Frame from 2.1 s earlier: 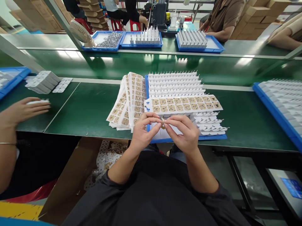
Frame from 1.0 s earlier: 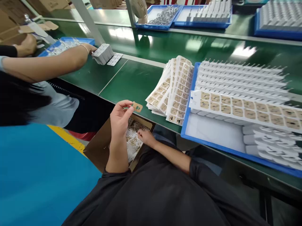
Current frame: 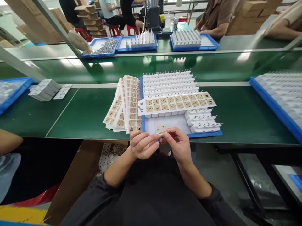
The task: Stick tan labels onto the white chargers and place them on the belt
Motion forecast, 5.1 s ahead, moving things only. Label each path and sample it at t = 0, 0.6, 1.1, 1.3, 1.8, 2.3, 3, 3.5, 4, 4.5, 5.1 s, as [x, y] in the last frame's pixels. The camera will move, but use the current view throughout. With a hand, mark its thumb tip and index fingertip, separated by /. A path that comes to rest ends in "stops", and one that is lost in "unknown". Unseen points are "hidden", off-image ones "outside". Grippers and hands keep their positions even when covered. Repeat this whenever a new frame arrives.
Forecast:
tan label: [161, 130] [211, 135] [214, 141] [197, 137] [171, 129] [169, 130] [171, 126] [170, 130] [168, 134] [165, 133] [163, 132]
white charger: [194, 129] [194, 129] [191, 129] [168, 128] [155, 129] [155, 130] [159, 133] [162, 129] [162, 133] stops
left hand: [156, 139]/[153, 141] [188, 135]/[192, 125] [194, 135]/[190, 130] [170, 127]/[166, 120] [166, 130]/[160, 127] [168, 130]/[160, 129] [157, 116]/[157, 124] [158, 116]/[159, 121] [165, 139]/[164, 127] stops
right hand: [163, 134]/[163, 135] [215, 138]/[213, 136] [220, 143]/[216, 141] [203, 138]/[198, 137] [177, 130]/[174, 131] [174, 130]/[171, 131] [177, 128]/[175, 129] [167, 140]/[165, 141] [171, 134]/[172, 133] [169, 134]/[169, 132] [168, 131]/[168, 131]

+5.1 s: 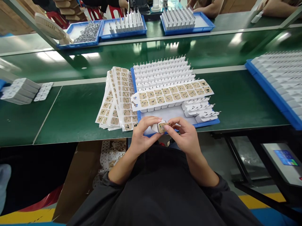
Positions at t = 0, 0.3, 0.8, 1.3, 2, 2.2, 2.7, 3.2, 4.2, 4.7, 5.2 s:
tan label: [161, 127] [161, 128] [161, 126] [163, 130] [162, 131] [163, 132] [162, 130] [163, 130] [168, 133] stops
white charger: [158, 127] [158, 127] [160, 125] [162, 128] [162, 130] [163, 130] [162, 130] [162, 130] [166, 129] [169, 128] [162, 130]
left hand: [163, 133]/[162, 121] [162, 132]/[162, 122] [162, 131]/[158, 123] [164, 134]/[161, 126] [165, 136]/[159, 128] [166, 136]/[160, 128] [167, 138]/[159, 126] [166, 136]/[161, 125] [170, 137]/[164, 124] [171, 135]/[166, 123] [169, 137]/[165, 125]
right hand: [166, 126]/[166, 126] [164, 126]/[165, 126] [160, 128]/[161, 119] [161, 135]/[164, 123] [166, 126]/[165, 124] [164, 129]/[165, 124] [170, 127]/[166, 125] [168, 125]/[167, 125] [169, 138]/[167, 139] [175, 138]/[173, 137] [172, 133]/[170, 133]

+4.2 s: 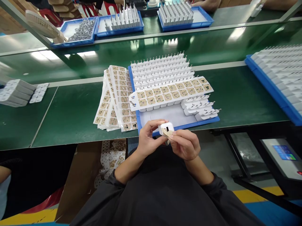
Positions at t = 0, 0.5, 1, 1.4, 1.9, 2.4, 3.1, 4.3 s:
tan label: [167, 133] [170, 132] [168, 132] [168, 130] [167, 127] [161, 127] [169, 120] [161, 133]
white charger: [166, 129] [168, 128] [162, 130] [151, 118] [153, 131] [147, 131] [158, 134] [157, 132]
left hand: [170, 137]/[164, 124] [171, 135]/[166, 123] [169, 137]/[165, 124] [155, 123]/[153, 117] [163, 131]/[162, 129] [160, 127]/[158, 128] [169, 139]/[162, 122] [163, 139]/[159, 126]
right hand: [169, 138]/[166, 139] [174, 138]/[173, 137] [171, 133]/[169, 133] unknown

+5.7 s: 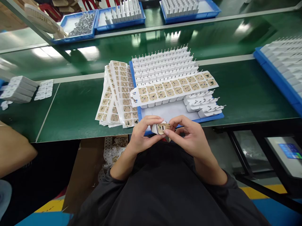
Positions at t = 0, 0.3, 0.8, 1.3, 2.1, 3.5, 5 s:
white charger: [159, 128] [159, 128] [160, 126] [160, 126] [163, 129] [158, 129] [60, 114]
left hand: [165, 135]/[163, 122] [166, 135]/[163, 121] [164, 133]/[159, 124] [165, 132]/[157, 124] [168, 133]/[160, 126] [163, 133]/[150, 124] [129, 99]/[124, 92]
right hand: [165, 131]/[168, 129] [164, 127]/[168, 128] [158, 133]/[168, 124] [162, 131]/[161, 120] [165, 121]/[165, 124] [165, 126]/[163, 126] [146, 95]/[141, 95]

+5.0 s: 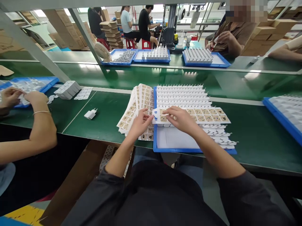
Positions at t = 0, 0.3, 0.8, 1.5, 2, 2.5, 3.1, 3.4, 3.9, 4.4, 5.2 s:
tan label: hidden hidden [165, 111] [166, 113] [171, 116] [176, 122] [197, 139] [234, 156] [212, 160] [194, 157] [194, 149]
white charger: hidden hidden hidden hidden hidden hidden hidden hidden [193, 139] [186, 144] [187, 147]
left hand: [152, 117]/[147, 110] [161, 117]/[156, 108] [162, 115]/[157, 107] [164, 119]/[156, 105] [161, 116]/[155, 103] [175, 127]/[177, 123] [195, 140]/[194, 136] [206, 143]/[211, 133] [199, 145]/[189, 133] [186, 152]/[187, 138] [186, 154]/[191, 141]
right hand: [166, 117]/[162, 116] [162, 117]/[159, 116] [167, 116]/[165, 118] [164, 121]/[164, 114] [172, 112]/[173, 114] [177, 125]/[176, 124] [203, 141]/[201, 141] [244, 159]/[239, 159] [218, 158]/[217, 158] [198, 153]/[197, 153] [199, 146]/[198, 146]

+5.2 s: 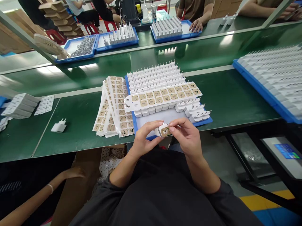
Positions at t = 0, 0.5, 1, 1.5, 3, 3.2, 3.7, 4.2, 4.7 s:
tan label: [165, 131] [164, 131] [163, 130] [162, 130] [161, 126] [160, 126] [160, 126] [160, 126] [157, 125]
white charger: [162, 130] [162, 130] [161, 129] [161, 128] [158, 125] stops
left hand: [163, 137]/[164, 124] [163, 136]/[164, 124] [162, 135]/[163, 124] [161, 134]/[161, 123] [162, 128]/[161, 117] [162, 128]/[162, 117] [163, 128]/[163, 118] [162, 128]/[162, 118] [159, 126]/[160, 117]
right hand: [170, 127]/[170, 126] [167, 127]/[169, 126] [165, 126]/[167, 126] [166, 128]/[168, 129] [165, 121]/[167, 122] [164, 120]/[167, 122] [163, 121]/[166, 122] [162, 121]/[164, 122] [160, 121]/[163, 118]

